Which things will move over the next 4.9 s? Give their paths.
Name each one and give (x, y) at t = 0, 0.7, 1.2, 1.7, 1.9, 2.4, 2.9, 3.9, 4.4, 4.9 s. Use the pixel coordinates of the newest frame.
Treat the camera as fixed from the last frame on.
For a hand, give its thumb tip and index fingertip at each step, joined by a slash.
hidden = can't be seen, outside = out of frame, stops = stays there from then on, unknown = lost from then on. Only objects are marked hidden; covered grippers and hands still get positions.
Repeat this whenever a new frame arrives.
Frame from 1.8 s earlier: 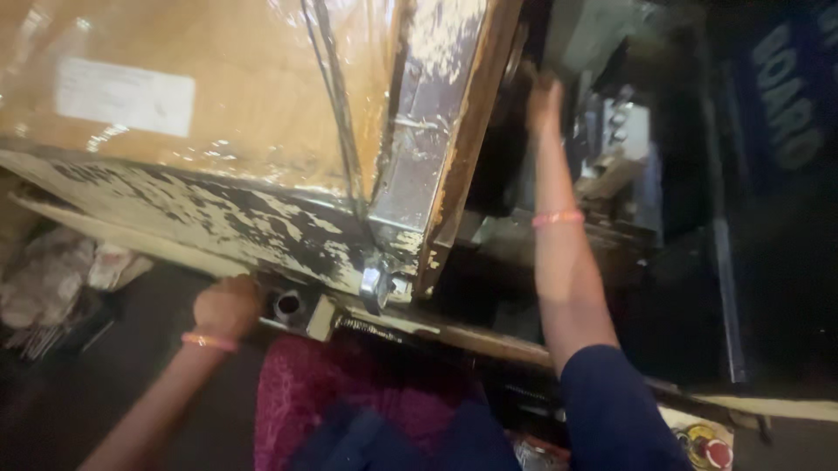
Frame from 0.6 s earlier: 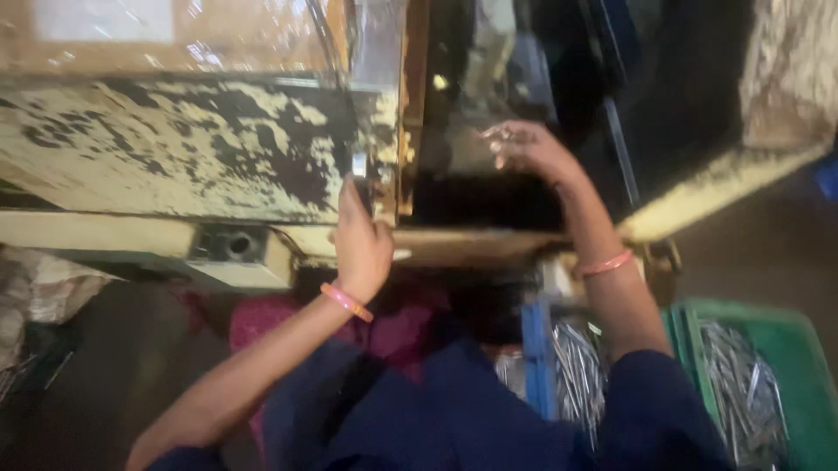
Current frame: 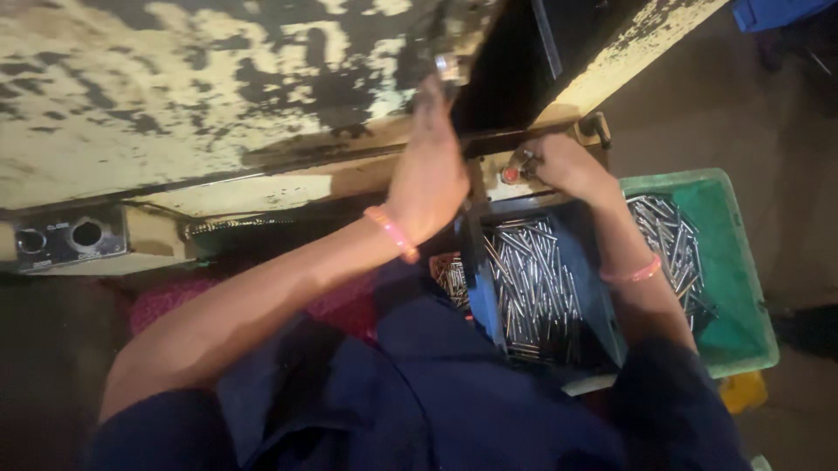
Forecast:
sliding machine door with peeling cream paint: (209, 39) (240, 44) (237, 61) stops
machined steel rod: (526, 160) (517, 167) (510, 173) (539, 191) (546, 204) (557, 222) (624, 245) hidden hidden hidden
short steel rod: hidden hidden hidden hidden hidden hidden hidden (518, 227) (408, 209) (289, 105)
left hand: (449, 162)/(424, 83) (529, 150)/(512, 71) (473, 163)/(470, 92) (488, 239)/(495, 234) (495, 233)/(497, 225) (495, 230)/(495, 226) (614, 236)/(616, 235) (499, 240)/(503, 237) (417, 184)/(427, 178) (296, 122)/(303, 99)
right hand: (531, 170)/(519, 161) (488, 199)/(482, 171) (514, 180)/(508, 171) (537, 199)/(534, 185) (559, 217)/(544, 201) (547, 232)/(542, 214) (614, 249)/(629, 211) (519, 255)/(524, 245) (513, 193)/(497, 172) (495, 160)/(497, 147)

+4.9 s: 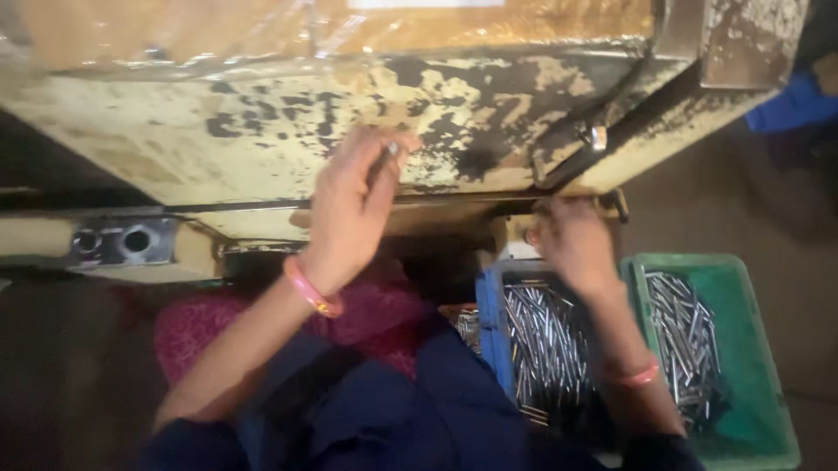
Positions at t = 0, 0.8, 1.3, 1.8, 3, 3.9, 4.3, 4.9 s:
short steel rod: (393, 150) outside hidden hidden outside outside outside outside
left hand: (395, 165)/(406, 147) outside unknown
right hand: (542, 218)/(544, 207) outside outside outside outside outside unknown

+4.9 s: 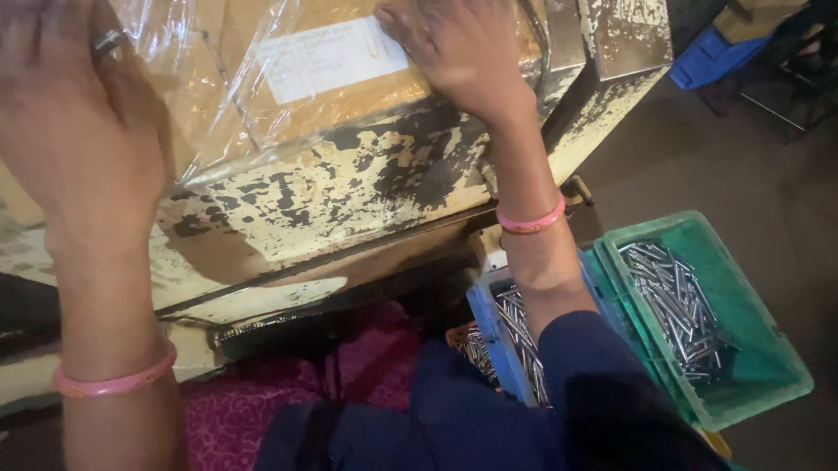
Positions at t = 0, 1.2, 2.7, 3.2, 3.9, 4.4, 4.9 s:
sliding machine door with peeling cream paint: (347, 141) (347, 141) (347, 141) (347, 141) (347, 141) (347, 141) (289, 139)
short steel rod: (107, 42) (107, 44) (110, 48) (100, 46) (126, 78) (457, 232) (658, 206)
left hand: (90, 98)/(95, 39) (88, 113)/(96, 59) (99, 111)/(95, 69) (87, 108)/(96, 66) (126, 121)/(111, 73) (466, 242)/(475, 207) (489, 196)/(476, 162)
right hand: (387, 21)/(398, 13) (398, 21)/(393, 13) (398, 27)/(403, 15) (391, 40)/(404, 28) (413, 78)/(426, 29) (454, 264)/(437, 243) (637, 213)/(632, 209)

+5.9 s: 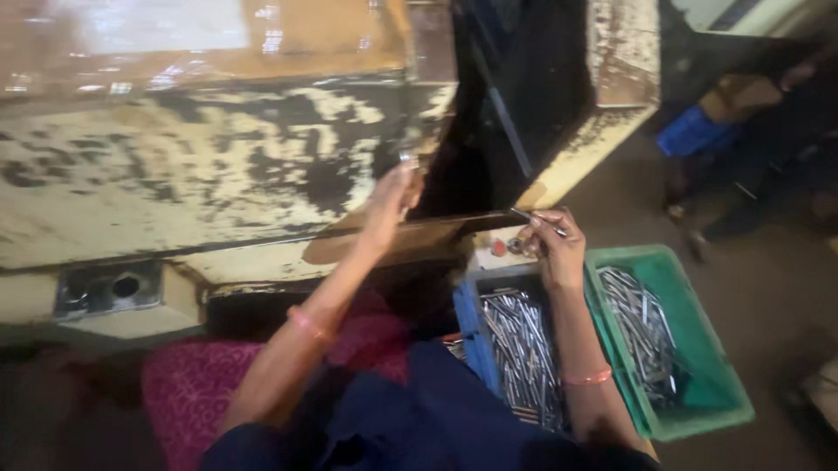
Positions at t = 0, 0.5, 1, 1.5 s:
sliding machine door with peeling cream paint: (183, 118) (37, 146) (12, 164) outside
short steel rod: (538, 222) (429, 150) (384, 72) (345, 5)
left hand: (402, 169)/(416, 190) (283, 213)/(306, 231) (297, 237)/(316, 253) (298, 249)/(317, 259)
right hand: (536, 223)/(536, 216) (442, 148)/(431, 143) (360, 32)/(353, 25) outside

